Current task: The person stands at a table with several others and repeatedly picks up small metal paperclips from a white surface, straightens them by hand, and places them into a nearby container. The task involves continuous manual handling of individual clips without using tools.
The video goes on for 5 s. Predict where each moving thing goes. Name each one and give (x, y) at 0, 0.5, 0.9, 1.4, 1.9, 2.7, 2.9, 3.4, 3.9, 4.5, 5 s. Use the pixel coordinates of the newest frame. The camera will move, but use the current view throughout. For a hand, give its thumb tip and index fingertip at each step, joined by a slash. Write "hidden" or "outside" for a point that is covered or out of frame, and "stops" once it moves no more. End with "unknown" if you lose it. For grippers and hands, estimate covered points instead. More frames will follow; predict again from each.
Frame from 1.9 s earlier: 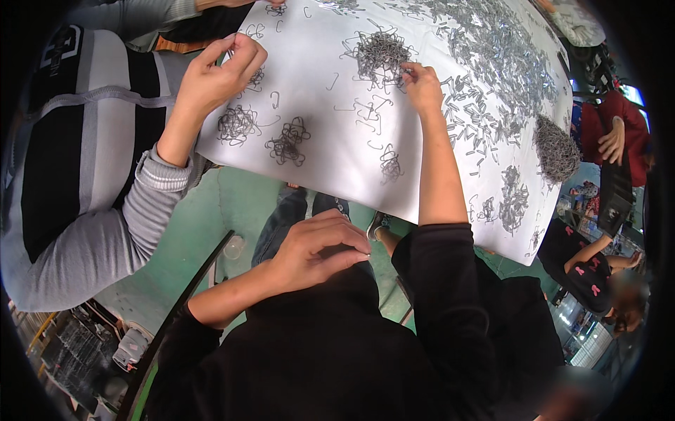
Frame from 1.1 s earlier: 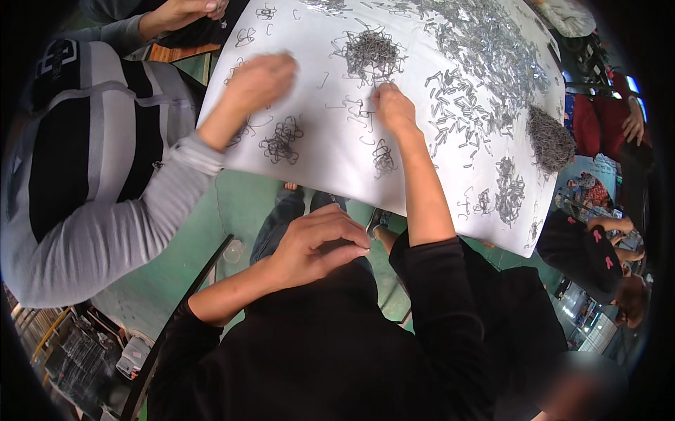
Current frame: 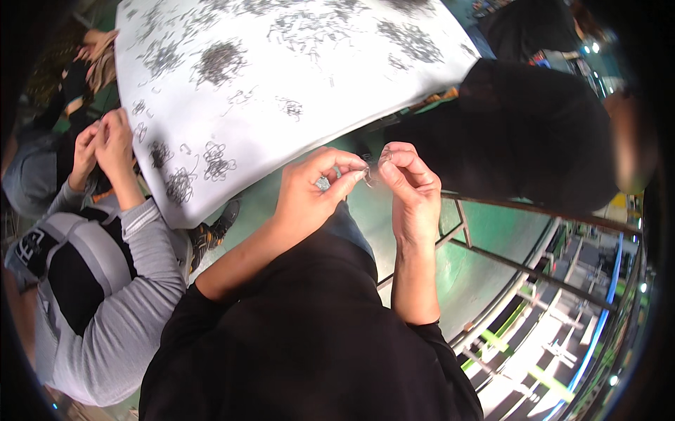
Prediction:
long chain of metal hooks and clips: (365, 174) (425, 229) (491, 334) (506, 388) (516, 394) (519, 391) (515, 384) (515, 384) (515, 384) (515, 384) hidden
small wire hook: (384, 156) (483, 275) hidden hidden hidden hidden hidden hidden hidden hidden hidden
left hand: (356, 175)/(360, 163) (456, 266)/(470, 260) (496, 345)/(512, 344) (514, 367)/(529, 366) (513, 350)/(526, 347) (506, 335)/(519, 331) (497, 314)/(508, 310) (464, 263)/(468, 262) (456, 259)/(460, 256) (446, 261)/(450, 259) (456, 295)/(464, 291)
right hand: (381, 167)/(386, 163) (476, 281)/(480, 278) (508, 360)/(512, 357) (533, 405)/(534, 402) outside outside outside (448, 330)/(450, 333) (455, 328)/(454, 327) (445, 337)/(445, 336) (452, 325)/(454, 320)

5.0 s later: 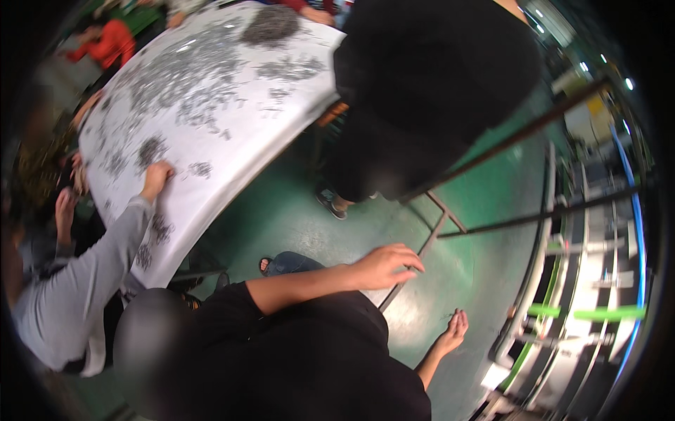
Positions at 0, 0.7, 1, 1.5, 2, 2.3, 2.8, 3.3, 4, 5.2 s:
short chain of metal hooks and clips: hidden (288, 212) (250, 169) (238, 119) (205, 107) (187, 111) (138, 137) (118, 167) (172, 103) (242, 134)
small wire hook: hidden hidden hidden hidden hidden hidden hidden (171, 171) (172, 94) hidden
left hand: (411, 277)/(421, 269) (276, 214)/(277, 206) (234, 170)/(235, 161) (228, 144)/(230, 134) (212, 128)/(212, 125) (177, 106)/(178, 107) (133, 135)/(131, 131) (119, 170)/(117, 168) (172, 110)/(168, 101) (219, 132)/(218, 130)
right hand: (456, 316)/(457, 310) (280, 220)/(278, 207) (245, 180)/(249, 172) (246, 112)/(247, 106) (212, 100)/(213, 95) (188, 111)/(189, 108) (169, 141)/(169, 139) (174, 174)/(177, 172) (174, 94)/(176, 94) (241, 139)/(244, 135)

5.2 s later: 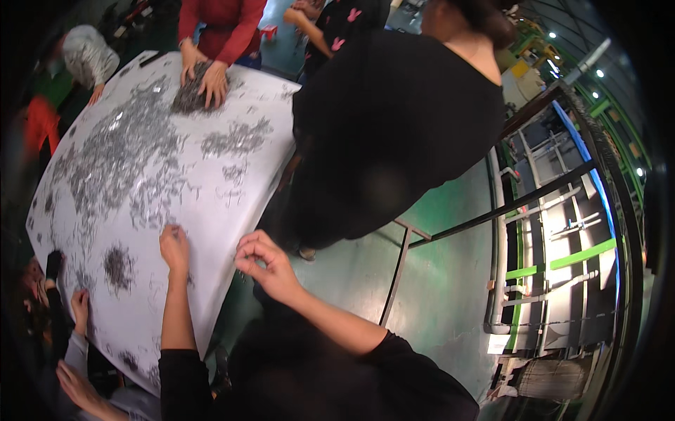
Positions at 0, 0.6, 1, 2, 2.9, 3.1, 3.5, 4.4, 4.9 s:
short chain of metal hooks and clips: (236, 258) (222, 285) (221, 295) (229, 314) (232, 288) (233, 297) (228, 311) (214, 324) (222, 322)
small wire hook: hidden hidden hidden hidden hidden hidden hidden (158, 281) (198, 290)
left hand: (181, 229)/(178, 227) (215, 285)/(215, 277) (213, 309)/(209, 302) (230, 320)/(227, 314) (188, 240)/(184, 237) (194, 241)/(192, 240) (214, 297)/(215, 292) (215, 331)/(211, 324) (224, 328)/(219, 322)
right hand: (237, 264)/(238, 259) (227, 291)/(228, 286) (217, 283)/(216, 279) (219, 289)/(219, 286) (246, 290)/(250, 284) (244, 295)/(246, 290) (231, 312)/(232, 308) (164, 278)/(164, 276) (202, 294)/(200, 290)

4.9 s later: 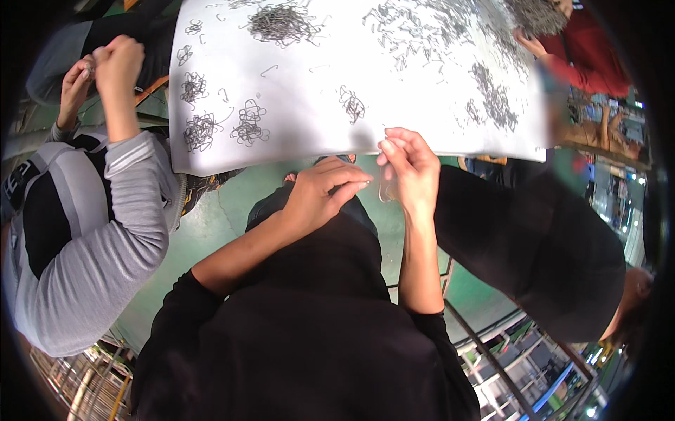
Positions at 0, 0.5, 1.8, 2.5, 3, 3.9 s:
short chain of metal hooks and clips: (368, 181) (401, 188) (374, 181) (365, 168) (359, 161) (406, 170)
small wire hook: (384, 135) (410, 186) hidden hidden hidden hidden
small wire hook: hidden hidden hidden hidden (317, 71) (418, 168)
left hand: (359, 185)/(366, 178) (390, 191)/(401, 182) (383, 167)/(384, 163) (356, 170)/(362, 163) (354, 165)/(355, 156) (394, 177)/(406, 164)
right hand: (383, 142)/(383, 138) (404, 194)/(409, 191) (370, 187)/(376, 183) (368, 137)/(368, 130) (325, 72)/(324, 71) (410, 175)/(416, 173)

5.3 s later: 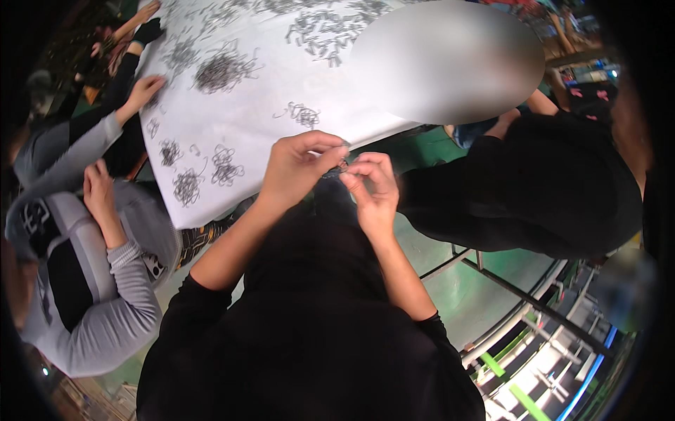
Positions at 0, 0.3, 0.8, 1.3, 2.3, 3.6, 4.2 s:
short chain of metal hooks and clips: (343, 167) (345, 159) (316, 153) (323, 156) (330, 173) (370, 167) (378, 148)
tangled clump of wire hooks: (221, 72) (221, 72) (221, 72) (230, 75) (244, 65) stops
small wire hook: hidden hidden hidden hidden (281, 102) (380, 158) hidden
left hand: (341, 151)/(343, 148) (332, 166)/(334, 157) (320, 169)/(317, 157) (322, 169)/(317, 158) (327, 183)/(325, 174) (362, 176)/(368, 160) (335, 39)/(322, 25)
right hand: (343, 176)/(347, 172) (338, 174)/(343, 170) (250, 87)/(247, 69) (238, 68)/(228, 64) (282, 103)/(287, 100) (377, 164)/(381, 163) (397, 169)/(404, 165)

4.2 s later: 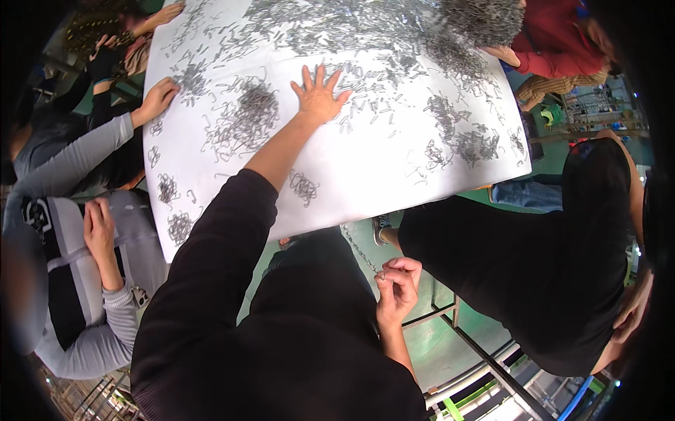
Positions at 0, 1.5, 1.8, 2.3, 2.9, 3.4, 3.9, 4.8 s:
short chain of metal hooks and clips: (361, 250) (321, 270) (308, 269) (288, 272) (296, 274) (316, 276) (335, 262) (335, 266)
small wire hook: hidden hidden hidden (240, 168) (304, 225) (325, 277) hidden hidden
left hand: (352, 95)/(342, 74) (324, 253)/(327, 248) (301, 272)/(304, 266) (287, 274)/(284, 269) (294, 277)/(293, 272) (313, 279)/(314, 273) (324, 242)/(327, 236) (335, 252)/(338, 247)
right hand: (374, 274)/(380, 274) (322, 275)/(328, 274) (308, 273)/(312, 272) (242, 172)/(247, 169) (305, 230)/(307, 226) (328, 279)/(331, 277) (340, 269)/(347, 267) (334, 271)/(340, 268)

